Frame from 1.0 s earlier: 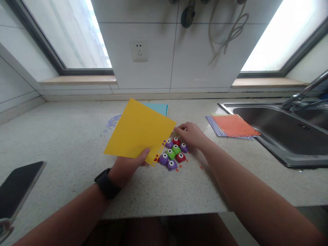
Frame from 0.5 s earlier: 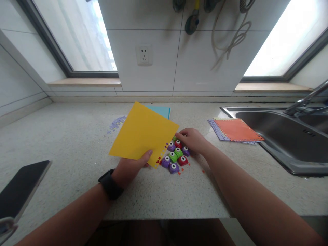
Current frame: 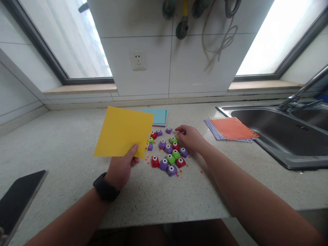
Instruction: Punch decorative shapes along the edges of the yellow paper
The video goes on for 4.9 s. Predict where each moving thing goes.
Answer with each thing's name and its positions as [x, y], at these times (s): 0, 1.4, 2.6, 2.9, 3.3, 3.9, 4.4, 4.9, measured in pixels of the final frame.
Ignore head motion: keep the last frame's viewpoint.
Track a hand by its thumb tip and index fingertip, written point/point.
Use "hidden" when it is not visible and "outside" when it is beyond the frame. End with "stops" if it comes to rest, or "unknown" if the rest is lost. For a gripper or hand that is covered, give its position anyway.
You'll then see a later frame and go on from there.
yellow paper sheet: [125, 133] [133, 136] [128, 145] [127, 146] [128, 146] [128, 146] [132, 143] [135, 138]
purple craft punch: [162, 144] [170, 134] [182, 127] [180, 130] [177, 131] [176, 132] [168, 136] [164, 141]
left hand: [138, 146]/[135, 149] [145, 150]/[142, 156] [144, 149]/[142, 169] [144, 150]/[142, 169] [145, 150]/[142, 169] [145, 150]/[142, 169] [142, 153]/[142, 151] [145, 154]/[143, 145]
right hand: [180, 133]/[175, 131] [171, 133]/[173, 134] [182, 137]/[185, 121] [179, 141]/[183, 124] [176, 142]/[179, 127] [175, 141]/[178, 128] [166, 136]/[166, 136] [162, 139]/[164, 144]

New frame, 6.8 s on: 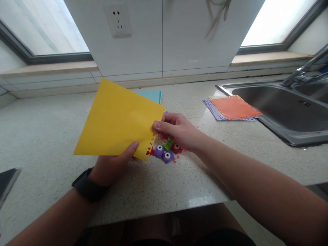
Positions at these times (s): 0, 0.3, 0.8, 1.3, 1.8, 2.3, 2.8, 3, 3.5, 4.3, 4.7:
yellow paper sheet: [121, 123] [120, 123] [118, 123] [120, 123] [133, 127] [137, 131] [140, 133] [139, 133] [132, 126] [101, 114] [103, 114]
purple craft punch: [156, 126] [157, 127] [160, 120] hidden hidden hidden hidden hidden hidden hidden hidden
left hand: [136, 143]/[136, 134] [137, 143]/[136, 133] [135, 141]/[134, 135] [134, 140]/[132, 134] [138, 144]/[138, 132] [139, 147]/[141, 134] [138, 144]/[142, 137] [138, 143]/[142, 136] [134, 138]/[135, 132] [115, 128]/[118, 129] [115, 128]/[118, 130]
right hand: [152, 124]/[160, 130] [152, 124]/[161, 130] [157, 115]/[163, 122] [167, 106]/[167, 112] [170, 114]/[173, 117] [170, 117]/[171, 123] [168, 119]/[169, 124] [167, 120]/[168, 125] [167, 116]/[166, 122] [161, 128]/[161, 124] [150, 142]/[143, 135]

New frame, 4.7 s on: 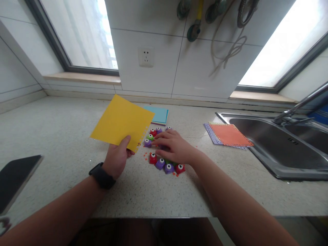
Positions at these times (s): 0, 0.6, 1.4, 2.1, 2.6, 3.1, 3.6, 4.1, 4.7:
yellow paper sheet: [124, 123] [125, 123] [131, 127] [126, 134] [124, 135] [124, 135] [130, 133] [136, 131] [137, 131]
purple craft punch: [148, 143] [148, 143] [168, 127] [181, 127] [181, 129] [179, 130] [174, 132] [167, 135] [165, 137]
left hand: [131, 135]/[131, 138] [132, 136]/[132, 136] [137, 139]/[136, 149] [140, 142]/[137, 160] stops
right hand: [157, 152]/[151, 146] [154, 148]/[147, 141] [167, 127]/[169, 127] [176, 136]/[183, 123] [175, 137]/[182, 125] [173, 138]/[180, 126] [171, 134]/[171, 128] [165, 133]/[163, 138] [164, 134]/[163, 140]

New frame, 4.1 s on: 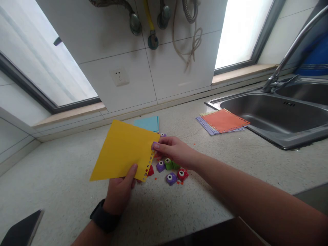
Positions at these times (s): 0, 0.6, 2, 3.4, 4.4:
right hand: [152, 145]/[153, 150] [152, 146]/[154, 152] [152, 146]/[155, 153] [151, 145]/[156, 152] [164, 130]/[165, 133]

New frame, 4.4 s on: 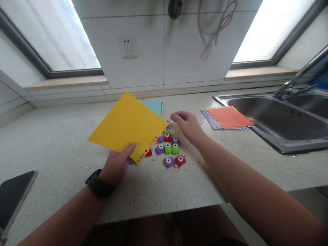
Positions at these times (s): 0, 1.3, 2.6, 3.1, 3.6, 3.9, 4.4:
yellow paper sheet: [129, 127] [139, 132] [120, 123] stops
left hand: [136, 143]/[136, 138] [140, 144]/[140, 137] [130, 136]/[130, 138] stops
right hand: [171, 114]/[170, 118] [168, 135]/[168, 138] [166, 125]/[164, 121] [162, 128]/[160, 123] [161, 142]/[159, 135] [161, 139]/[160, 137] [185, 169]/[181, 158]

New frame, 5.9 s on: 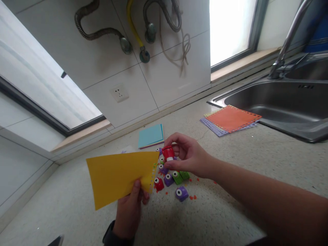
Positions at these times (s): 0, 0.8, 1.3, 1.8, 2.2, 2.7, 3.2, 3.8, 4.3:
yellow paper sheet: [121, 176] [126, 173] [131, 168] [133, 167] stops
red craft punch: [169, 154] [166, 154] [164, 157] stops
left hand: [139, 178]/[143, 195] [143, 180]/[145, 198] [145, 181]/[144, 180] [145, 181]/[143, 180] [145, 182]/[143, 177] [146, 182]/[144, 177] [146, 183]/[144, 177] [147, 183]/[145, 177] [147, 183]/[146, 179]
right hand: [165, 168]/[167, 148] [163, 168]/[162, 152] [159, 158]/[165, 163] stops

